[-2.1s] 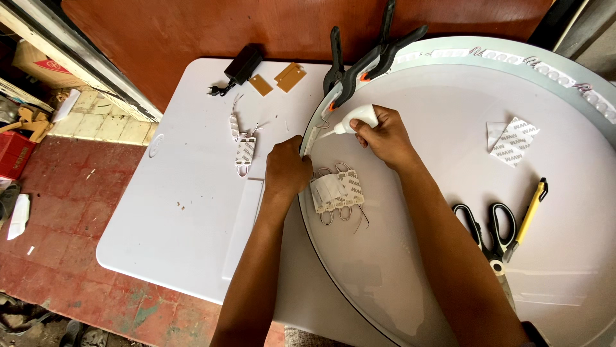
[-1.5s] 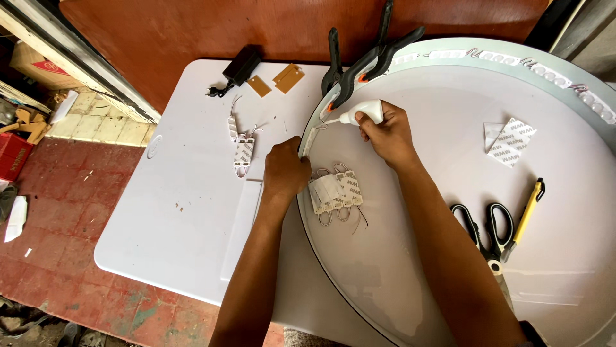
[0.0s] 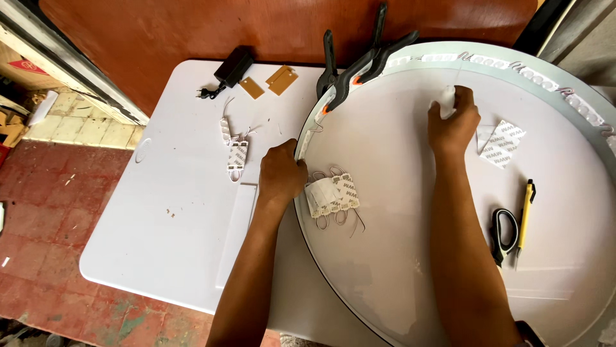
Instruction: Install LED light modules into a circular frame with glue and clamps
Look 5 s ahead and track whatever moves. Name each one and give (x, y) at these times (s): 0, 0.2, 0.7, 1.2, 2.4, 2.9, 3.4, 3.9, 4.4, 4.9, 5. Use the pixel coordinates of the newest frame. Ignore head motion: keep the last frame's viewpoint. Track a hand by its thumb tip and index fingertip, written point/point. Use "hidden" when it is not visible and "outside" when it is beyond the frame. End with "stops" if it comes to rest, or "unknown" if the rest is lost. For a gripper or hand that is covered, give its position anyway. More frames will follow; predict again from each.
white glue bottle: (447, 100) (467, 104) (465, 106) stops
black spring clamp with orange tips: (377, 58) (377, 58) (377, 58) (371, 58) (317, 104) (304, 126) (301, 124) (305, 122) (302, 124) stops
right hand: (435, 106)/(451, 91) (454, 110)/(473, 97) (417, 81)/(444, 59) outside/(378, 11) (329, 90)/(310, 57) (308, 113)/(286, 84) (305, 102)/(275, 78) (311, 82)/(290, 72) (303, 78)/(274, 78) (301, 94)/(272, 81) (304, 92)/(277, 81)

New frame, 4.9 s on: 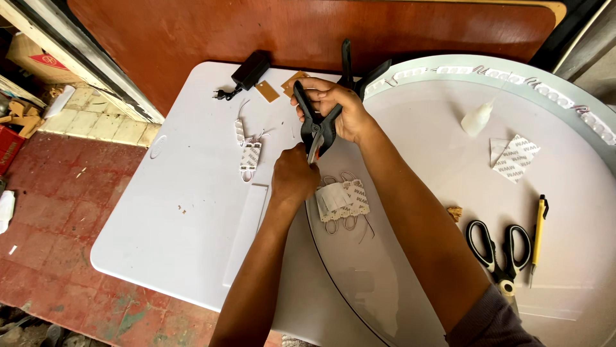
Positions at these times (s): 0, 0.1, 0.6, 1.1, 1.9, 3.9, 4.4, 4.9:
bundle of wired white LED modules: (342, 200) (342, 200) (342, 200) (342, 200) (342, 200) (342, 200) (342, 200) (321, 187)
left hand: (309, 166)/(304, 155) (309, 166)/(303, 155) (310, 167)/(307, 162) (311, 167)/(306, 154) (306, 168)/(306, 166) (300, 197)/(300, 161) (300, 197)/(300, 160) (294, 188)/(295, 151)
right hand: (318, 96)/(290, 83) (321, 94)/(295, 83) (330, 93)/(347, 70) (423, 82)/(428, 81) (401, 102)/(398, 107) outside (383, 191)/(376, 179) (328, 206)/(320, 171)

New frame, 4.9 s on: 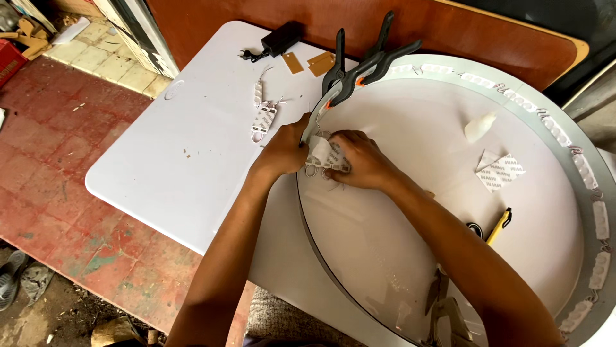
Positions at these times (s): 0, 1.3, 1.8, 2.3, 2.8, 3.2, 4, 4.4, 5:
bundle of wired white LED modules: (326, 155) (336, 143) (355, 123) (337, 146) (344, 130) (335, 149) (336, 138) (345, 139) (347, 139)
left hand: (303, 149)/(310, 116) (307, 133)/(309, 111) (309, 137)/(310, 115) (312, 136)/(311, 113) (311, 136)/(311, 112) (313, 133)/(313, 109) (313, 134)/(313, 111) (326, 130)/(326, 124) (330, 133)/(329, 132)
right hand: (328, 175)/(328, 143) (346, 146)/(360, 127) (367, 124)/(362, 110) (341, 153)/(349, 119) (345, 137)/(341, 111) (327, 172)/(325, 149) (333, 143)/(326, 130) (348, 138)/(348, 132) (349, 138)/(349, 125)

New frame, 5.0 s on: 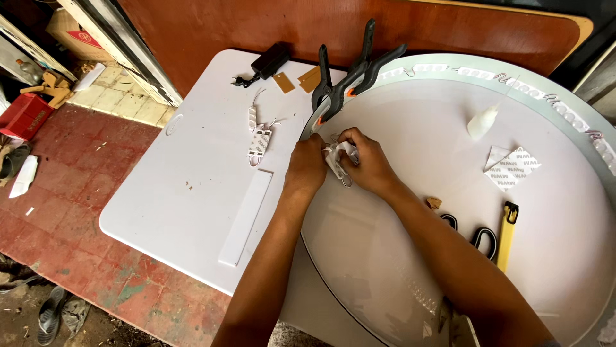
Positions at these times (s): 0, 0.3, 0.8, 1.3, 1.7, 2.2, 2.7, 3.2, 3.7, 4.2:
bundle of wired white LED modules: (338, 158) (338, 156) (335, 163) (333, 165) (341, 168) (342, 169) (341, 174) (366, 168) (339, 156) (385, 147)
left hand: (322, 152)/(322, 151) (324, 149)/(324, 143) (323, 149)/(327, 145) (322, 150)/(326, 146) (320, 151)/(327, 150) (322, 151)/(328, 151) (323, 149)/(326, 153) (320, 149)/(325, 149) (311, 135)/(319, 124) (308, 147)/(318, 139)
right hand: (342, 155)/(340, 142) (346, 150)/(343, 139) (342, 157)/(332, 142) (336, 153)/(331, 138) (334, 160)/(337, 145) (334, 158)/(338, 148) (333, 162)/(334, 153) (357, 155)/(358, 144) (353, 137)/(355, 115) (332, 167)/(335, 147)

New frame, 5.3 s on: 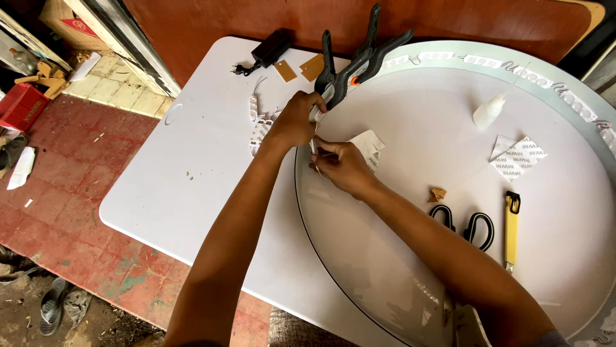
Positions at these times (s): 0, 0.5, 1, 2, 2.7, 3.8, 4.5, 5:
bundle of wired white LED modules: (365, 150) (364, 156) (367, 152) (365, 150) (366, 149) (366, 149) (346, 174) (346, 174)
large white circular frame: (464, 193) (464, 193) (464, 193) (464, 193) (464, 193) (464, 193) (471, 207) (472, 233)
left hand: (317, 124)/(322, 113) (313, 139)/(309, 112) (314, 164)/(311, 115) (309, 160)/(311, 118) (310, 159)/(311, 122) (303, 158)/(303, 145) (303, 162)/(304, 142) (315, 145)/(319, 126)
right hand: (311, 161)/(310, 144) (314, 151)/(306, 145) (308, 142)/(307, 142) (309, 143)/(310, 139) (309, 142)/(307, 139) (313, 147)/(305, 142) (367, 133)/(364, 117) (384, 139)/(386, 122)

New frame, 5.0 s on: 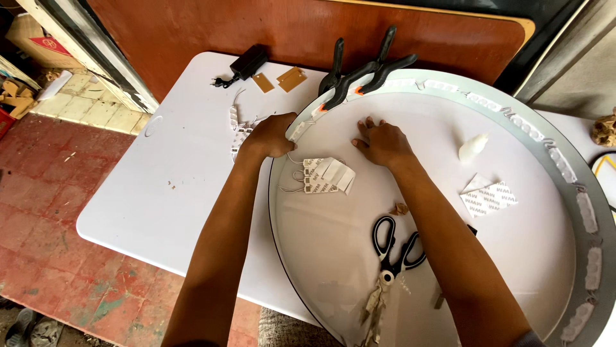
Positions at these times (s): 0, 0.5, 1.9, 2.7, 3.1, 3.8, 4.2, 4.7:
black spring clamp with orange tips: (378, 70) (378, 70) (378, 24) (298, 98) (294, 101) (300, 104) (305, 102) (305, 102)
left hand: (294, 147)/(297, 129) (301, 135)/(302, 120) (295, 135)/(289, 131) (293, 135)/(288, 129) stops
right hand: (358, 140)/(359, 125) (359, 137)/(364, 124) outside (288, 72)/(283, 68) (279, 71)/(277, 68) (296, 71)/(289, 59) (323, 61)/(314, 49) (332, 95)/(338, 99)

